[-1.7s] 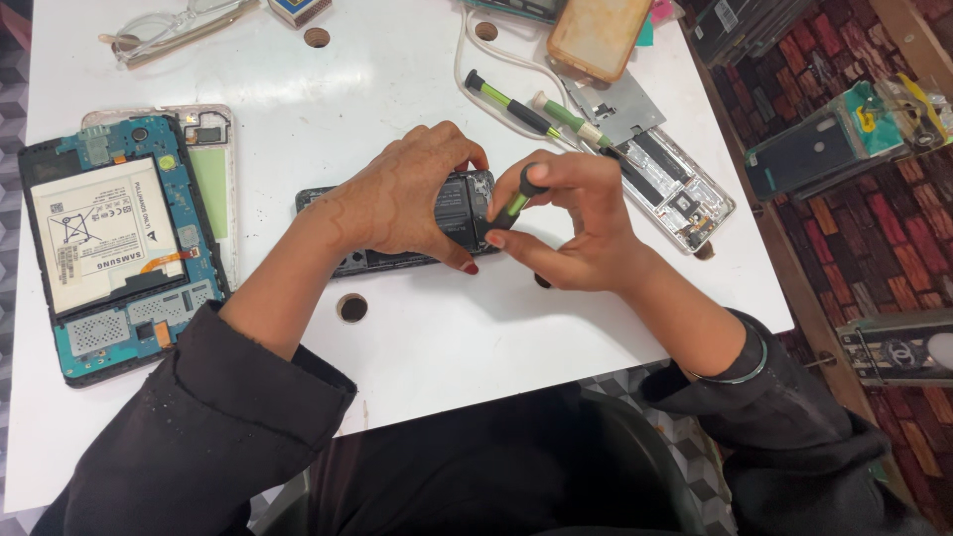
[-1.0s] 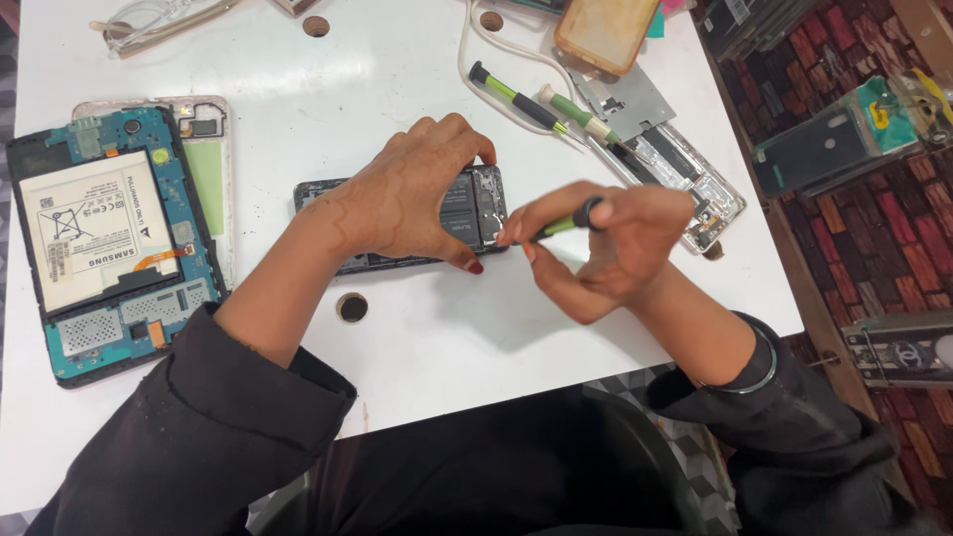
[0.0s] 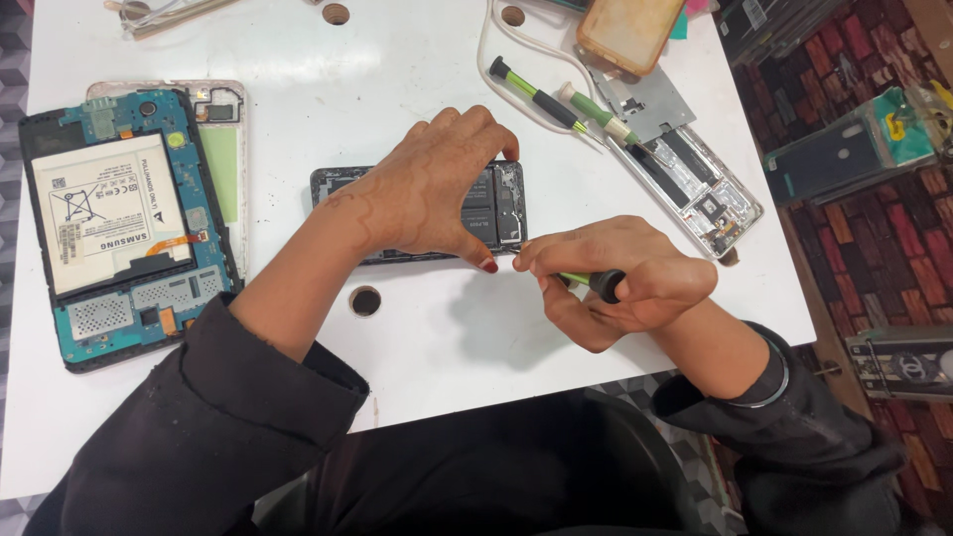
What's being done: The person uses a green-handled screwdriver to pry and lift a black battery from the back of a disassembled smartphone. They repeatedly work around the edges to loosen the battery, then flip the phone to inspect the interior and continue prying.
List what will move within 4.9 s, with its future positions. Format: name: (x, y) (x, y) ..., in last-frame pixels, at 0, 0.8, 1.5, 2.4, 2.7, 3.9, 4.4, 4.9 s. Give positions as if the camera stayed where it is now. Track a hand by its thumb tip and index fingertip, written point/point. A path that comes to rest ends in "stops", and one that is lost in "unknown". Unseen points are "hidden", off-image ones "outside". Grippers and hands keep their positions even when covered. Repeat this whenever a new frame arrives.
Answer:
green and black screwdriver: (575, 278) (571, 278) (546, 267) (546, 250) (547, 245) (546, 230) (536, 219) (532, 220)
right hand: (547, 270)/(604, 258) (543, 264)/(596, 262) (517, 292)/(585, 283) (536, 250)/(565, 248) (551, 247)/(559, 239) (532, 236)/(573, 216) (531, 235)/(537, 207) (534, 233)/(545, 201)

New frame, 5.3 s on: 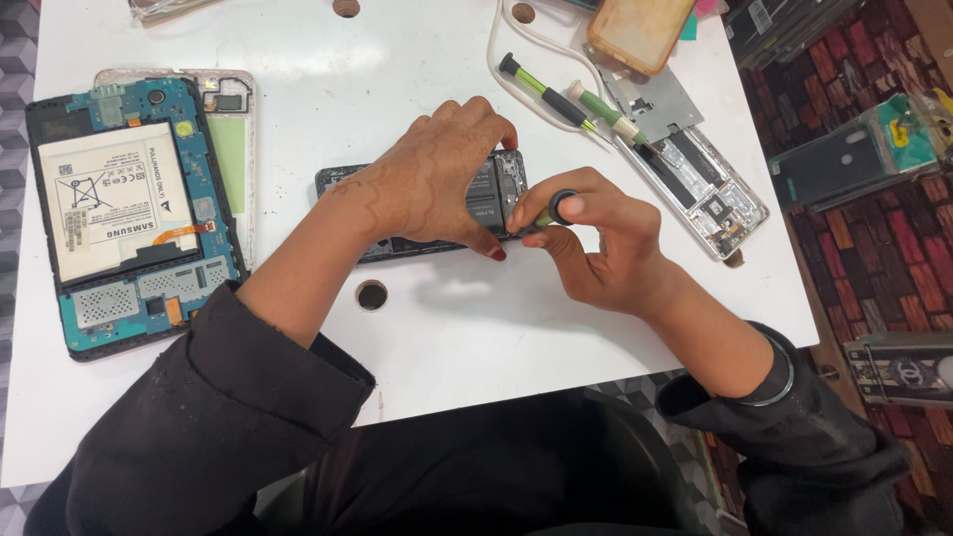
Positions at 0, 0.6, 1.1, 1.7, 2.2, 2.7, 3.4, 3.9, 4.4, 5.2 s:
green and black screwdriver: (546, 216) (551, 216) (552, 216) (552, 216) (553, 217) (555, 217) (556, 216) (553, 226) (559, 221) (549, 183)
left hand: (496, 268)/(508, 151) (495, 269)/(509, 152) (494, 269)/(508, 154) (496, 270)/(508, 153) (497, 270)/(507, 153) (498, 270)/(508, 153) (498, 270)/(509, 154) (497, 270)/(508, 154) (498, 268)/(524, 162) (519, 244)/(531, 226)
right hand: (532, 229)/(558, 198) (534, 230)/(571, 190) (532, 231)/(570, 191) (532, 231)/(572, 193) (533, 233)/(570, 192) (535, 233)/(573, 194) (533, 234)/(576, 197) (542, 232)/(568, 207) (531, 241)/(570, 202) (545, 195)/(578, 152)

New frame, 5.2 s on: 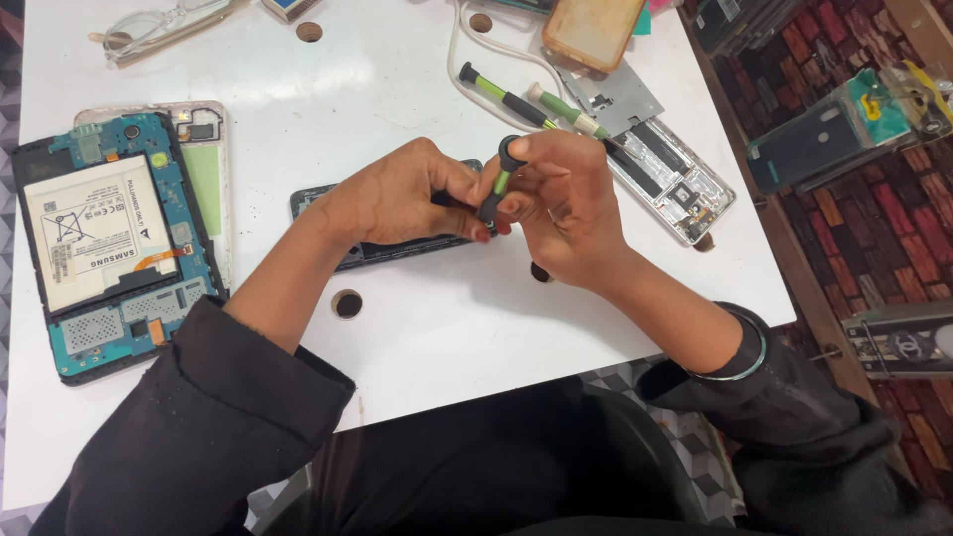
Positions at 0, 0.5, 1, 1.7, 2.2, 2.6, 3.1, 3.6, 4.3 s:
green and black screwdriver: (500, 183) (492, 190) (502, 190) (506, 186) (511, 190) (517, 197) (511, 198) (521, 187) (518, 185)
left hand: (487, 245)/(497, 227) (478, 245)/(478, 223) (444, 212)/(451, 163) (468, 225)/(447, 168) (474, 228)/(448, 168) stops
right hand: (501, 195)/(520, 151) (488, 207)/(503, 157) (474, 234)/(510, 163) (501, 210)/(524, 151) (504, 206)/(531, 153) (493, 225)/(542, 170) (485, 230)/(532, 165) (509, 210)/(548, 158) (506, 206)/(542, 156)

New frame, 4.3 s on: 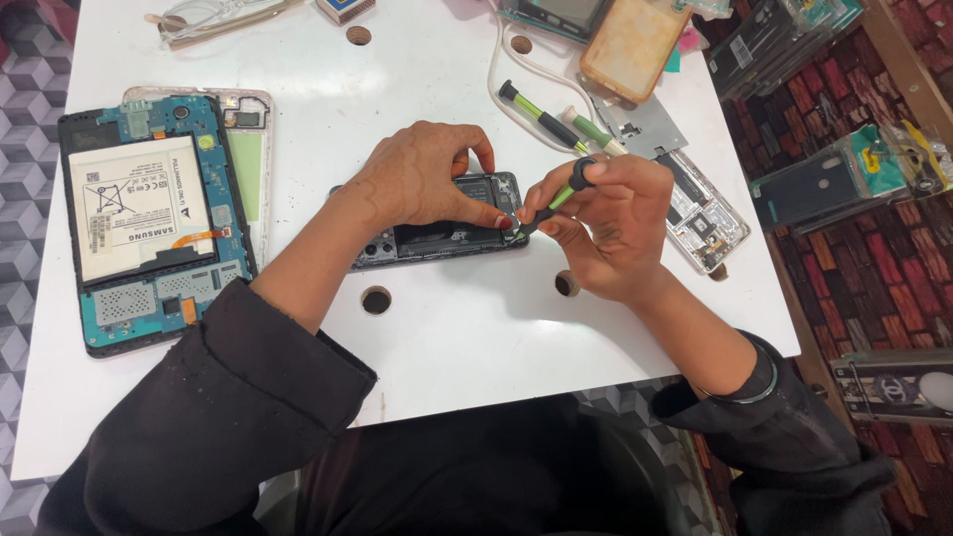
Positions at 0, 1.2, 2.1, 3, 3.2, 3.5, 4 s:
green and black screwdriver: (560, 198) (562, 196) (560, 198) (561, 138) (596, 107) (571, 121) (568, 127)
right hand: (542, 218)/(590, 172) (545, 214)/(594, 169) (547, 217)/(594, 171) (534, 191)/(603, 86) (554, 148)/(652, 59) (528, 163)/(615, 82) (526, 166)/(611, 90)

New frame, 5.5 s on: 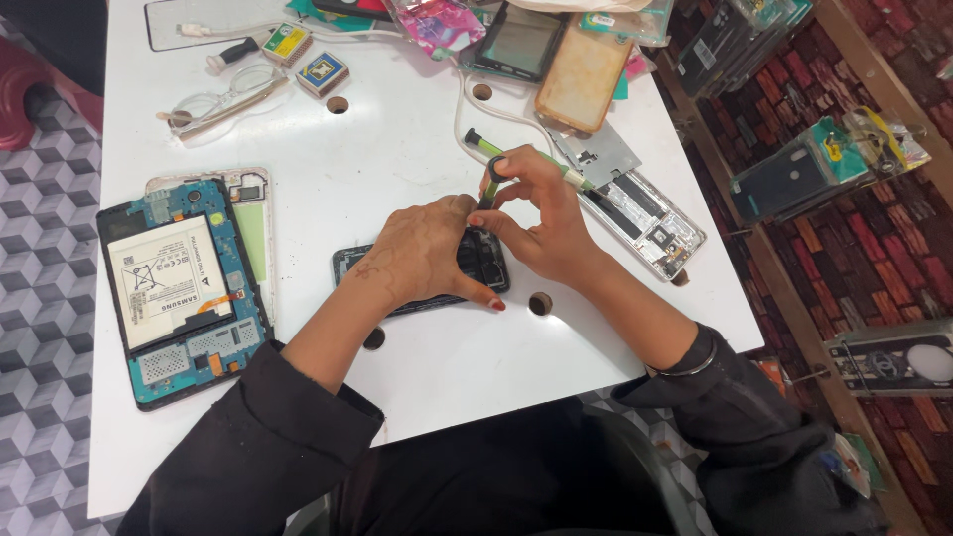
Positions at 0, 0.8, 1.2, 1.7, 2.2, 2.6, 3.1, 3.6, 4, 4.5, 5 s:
green and black screwdriver: (491, 186) (485, 192) (487, 192) (492, 193) (500, 189) (499, 189) (495, 193) (510, 176) (501, 178) (513, 167) (509, 170)
left hand: (497, 313)/(467, 225) (497, 313)/(469, 227) (496, 313)/(466, 234) (497, 307)/(469, 225) (496, 308)/(469, 226) (497, 307)/(468, 226) (498, 301)/(470, 248) (500, 290)/(455, 199) (502, 298)/(460, 218) (455, 230)/(465, 221) (459, 228)/(462, 221)
right hand: (474, 220)/(500, 166) (474, 232)/(498, 175) (488, 214)/(498, 165) (486, 211)/(502, 172) (501, 204)/(514, 168) (498, 206)/(508, 170) (502, 208)/(507, 164) (506, 191)/(535, 151) (492, 197)/(521, 147) (503, 184)/(541, 125) (497, 190)/(532, 129)

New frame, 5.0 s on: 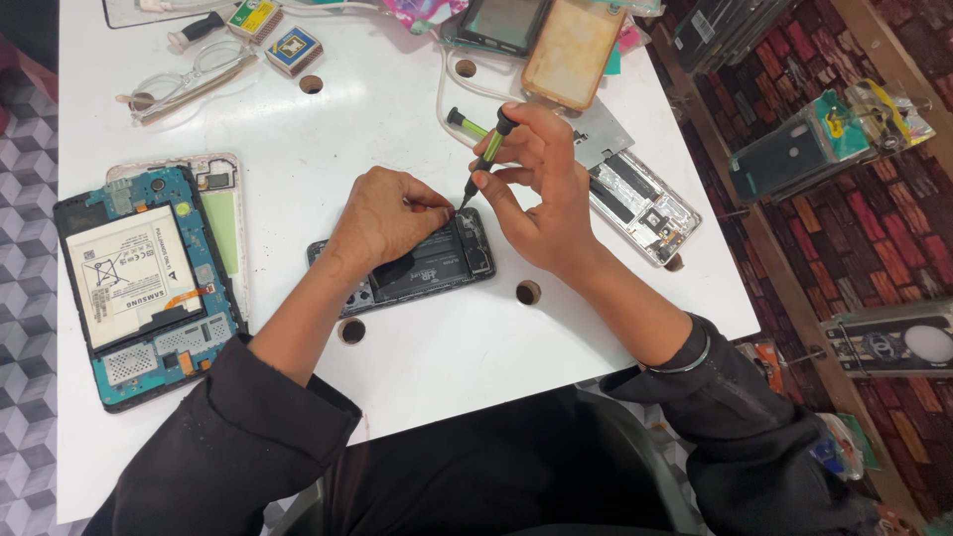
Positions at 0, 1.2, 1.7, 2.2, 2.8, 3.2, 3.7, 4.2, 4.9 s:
green and black screwdriver: (488, 153) (473, 176) (482, 177) (480, 177) (479, 174) stops
right hand: (478, 174)/(512, 108) (478, 191)/(489, 148) (486, 189)/(501, 155) (483, 189)/(499, 155) (485, 186)/(499, 149) (485, 185)/(504, 148) (486, 184)/(503, 148) (485, 184)/(504, 147) (486, 180)/(506, 134)

